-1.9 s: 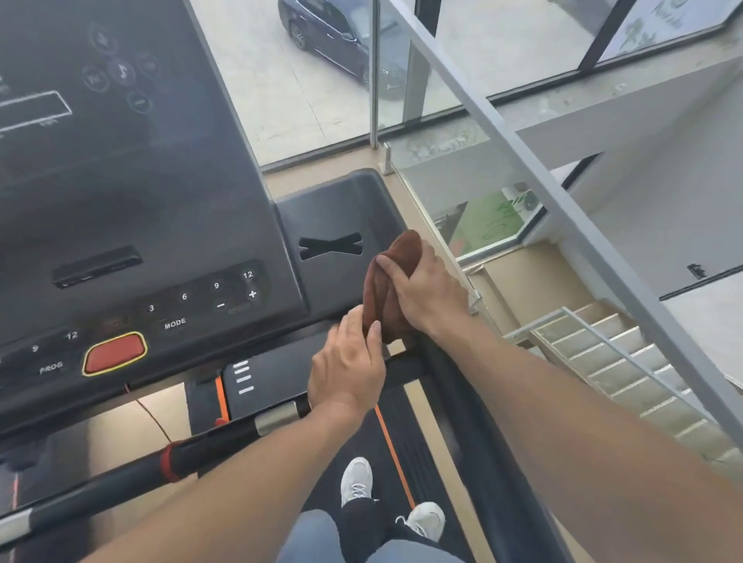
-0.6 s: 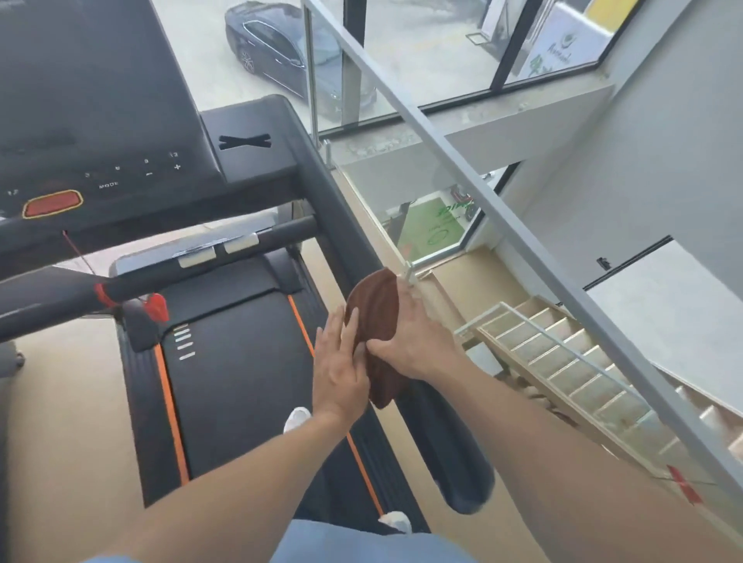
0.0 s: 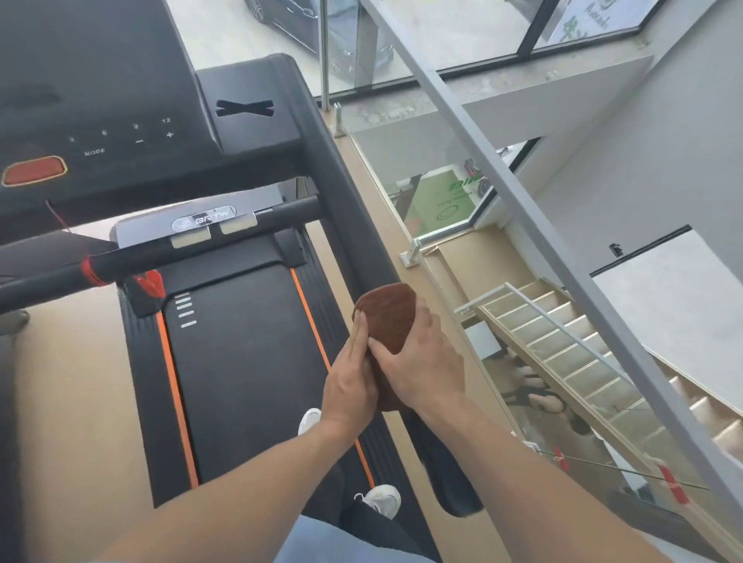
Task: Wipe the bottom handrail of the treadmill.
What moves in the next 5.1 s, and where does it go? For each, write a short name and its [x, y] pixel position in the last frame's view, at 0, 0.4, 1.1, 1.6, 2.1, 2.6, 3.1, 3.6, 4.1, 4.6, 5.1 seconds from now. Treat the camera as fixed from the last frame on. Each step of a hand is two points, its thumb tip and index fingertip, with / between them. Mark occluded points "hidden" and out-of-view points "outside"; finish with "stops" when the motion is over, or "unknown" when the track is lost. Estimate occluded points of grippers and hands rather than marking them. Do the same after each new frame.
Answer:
brown towel: [388, 331] [348, 247] [379, 313] [447, 469] [446, 469] [367, 289] [318, 193] [289, 148] [267, 108] [317, 184] [377, 339]
left hand: [363, 359]/[360, 311] [323, 273]/[326, 222] [356, 360]/[360, 300] [426, 525]/[426, 458] [420, 509]/[422, 445] [345, 309]/[348, 270] [313, 239]/[307, 235] [378, 232]/[332, 227] [383, 229]/[327, 228] [390, 238]/[328, 216] [464, 450]/[397, 384]
right hand: [370, 334]/[420, 294] [329, 238]/[373, 205] [366, 317]/[398, 262] [427, 487]/[465, 405] [431, 475]/[477, 418] [352, 278]/[394, 257] [303, 153]/[338, 133] [288, 94]/[321, 102] [267, 68]/[304, 57] [323, 176]/[343, 163] [363, 337]/[401, 276]

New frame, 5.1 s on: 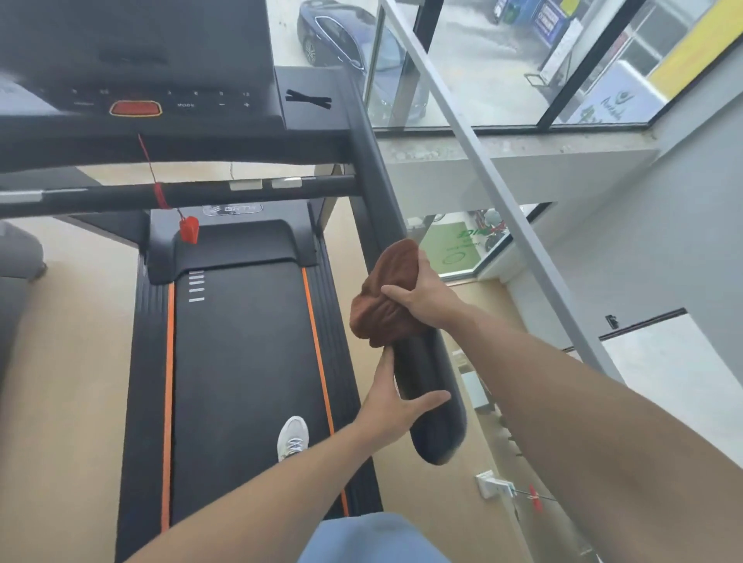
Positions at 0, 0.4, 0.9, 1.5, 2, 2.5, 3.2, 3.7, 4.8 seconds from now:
brown towel: [387, 296] [412, 375] [433, 423] [409, 362] [409, 338] [432, 424] [437, 455] [436, 430] [361, 183]
left hand: [449, 390]/[397, 337] [439, 495]/[408, 446] [397, 438]/[408, 425] [360, 370]/[382, 377] [355, 353]/[367, 365] [399, 439]/[411, 448] [382, 558]/outside [403, 456]/[415, 447] [334, 177]/[332, 158]
right hand: [377, 285]/[415, 250] [400, 389]/[441, 322] [415, 438]/[470, 389] [395, 342]/[441, 316] [417, 313]/[409, 320] [415, 427]/[445, 377] [432, 464]/[465, 411] [439, 418]/[458, 375] [365, 150]/[386, 144]

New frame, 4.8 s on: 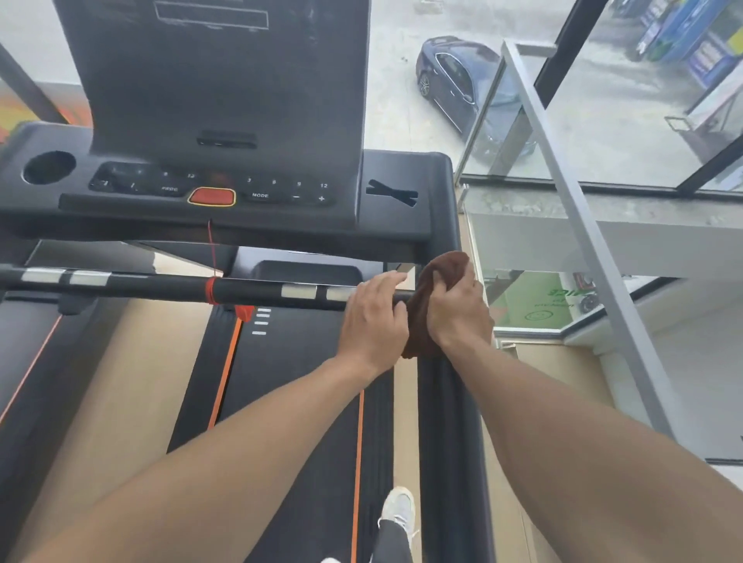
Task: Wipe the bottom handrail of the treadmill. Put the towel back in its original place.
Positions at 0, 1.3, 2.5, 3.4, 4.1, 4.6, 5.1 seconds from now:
brown towel: [432, 302] [395, 213] [192, 531] outside outside hidden hidden
left hand: [397, 303]/[400, 276] [446, 334]/[420, 286] [181, 529]/[187, 534] outside outside unknown
right hand: [442, 269]/[472, 258] [367, 205]/[360, 176] [198, 497]/[182, 497] outside outside unknown

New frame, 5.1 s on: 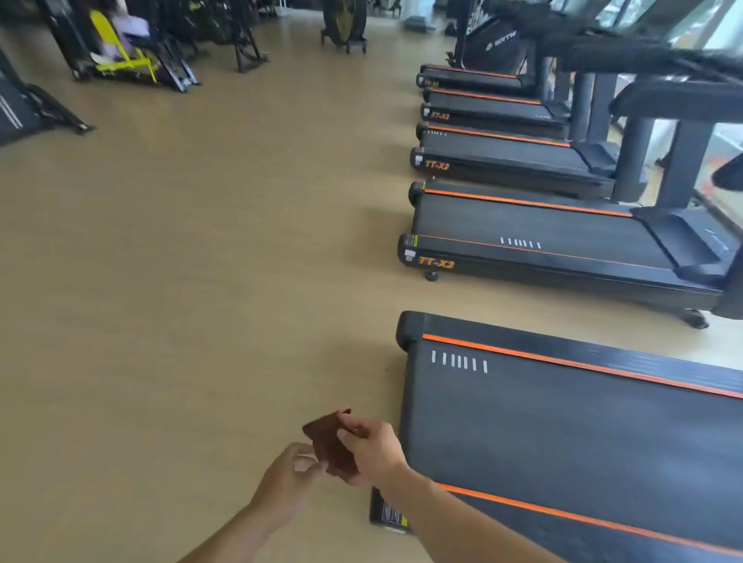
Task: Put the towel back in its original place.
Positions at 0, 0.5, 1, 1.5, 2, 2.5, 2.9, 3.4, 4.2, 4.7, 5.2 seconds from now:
brown towel: [332, 442] [327, 223] [361, 149] [358, 108] [380, 82] [395, 58] [398, 46] [398, 40] [399, 32] [402, 21] [401, 17]
left hand: [326, 464]/[317, 459] [320, 220]/[326, 229] [353, 141]/[350, 145] [356, 104]/[349, 107] [383, 73]/[383, 78] [394, 51]/[394, 57] [393, 47]/[391, 47] [395, 38]/[394, 39] [392, 31]/[388, 32] [401, 18]/[401, 20] [401, 14]/[403, 14]
right hand: [340, 434]/[334, 425] [342, 201]/[337, 200] [378, 148]/[375, 146] [362, 105]/[369, 104] [385, 78]/[390, 79] [396, 54]/[398, 54] [403, 44]/[404, 44] [405, 36]/[406, 35] [408, 27]/[410, 28] [402, 17]/[404, 19] [402, 16]/[403, 15]

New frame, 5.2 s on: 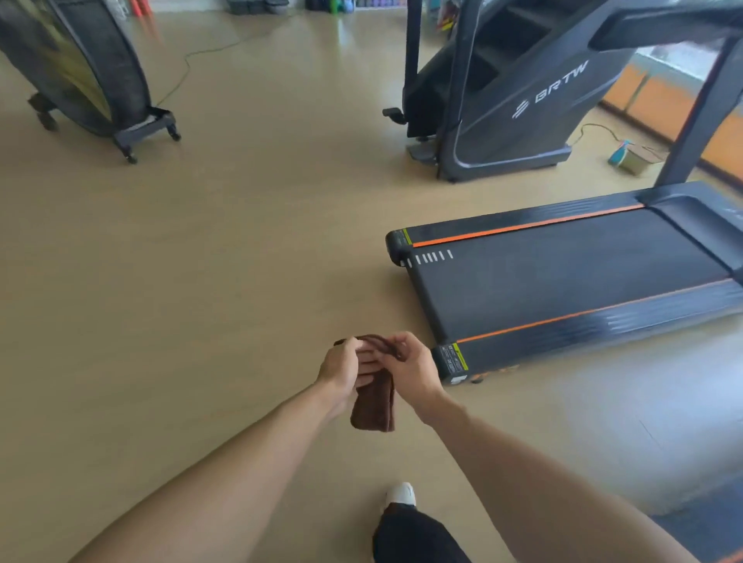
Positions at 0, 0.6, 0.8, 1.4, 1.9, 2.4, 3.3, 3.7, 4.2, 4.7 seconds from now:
brown towel: [374, 385] [358, 161] [362, 133] [420, 80] [476, 54] [555, 51] [653, 56] [692, 56] [699, 85] [660, 137]
left hand: [360, 349]/[382, 354] [348, 147]/[338, 160] [361, 117]/[354, 127] [410, 77]/[420, 77] [478, 52]/[478, 62] [550, 50]/[549, 52] [657, 53]/[659, 54] [694, 51]/[689, 54] [697, 83]/[698, 86] [662, 120]/[657, 123]
right hand: [377, 357]/[382, 350] [371, 140]/[373, 139] [379, 117]/[383, 121] [426, 74]/[428, 76] [505, 33]/[503, 31] [585, 37]/[588, 46] [662, 48]/[652, 61] [695, 54]/[695, 57] [703, 83]/[701, 85] [663, 136]/[663, 137]

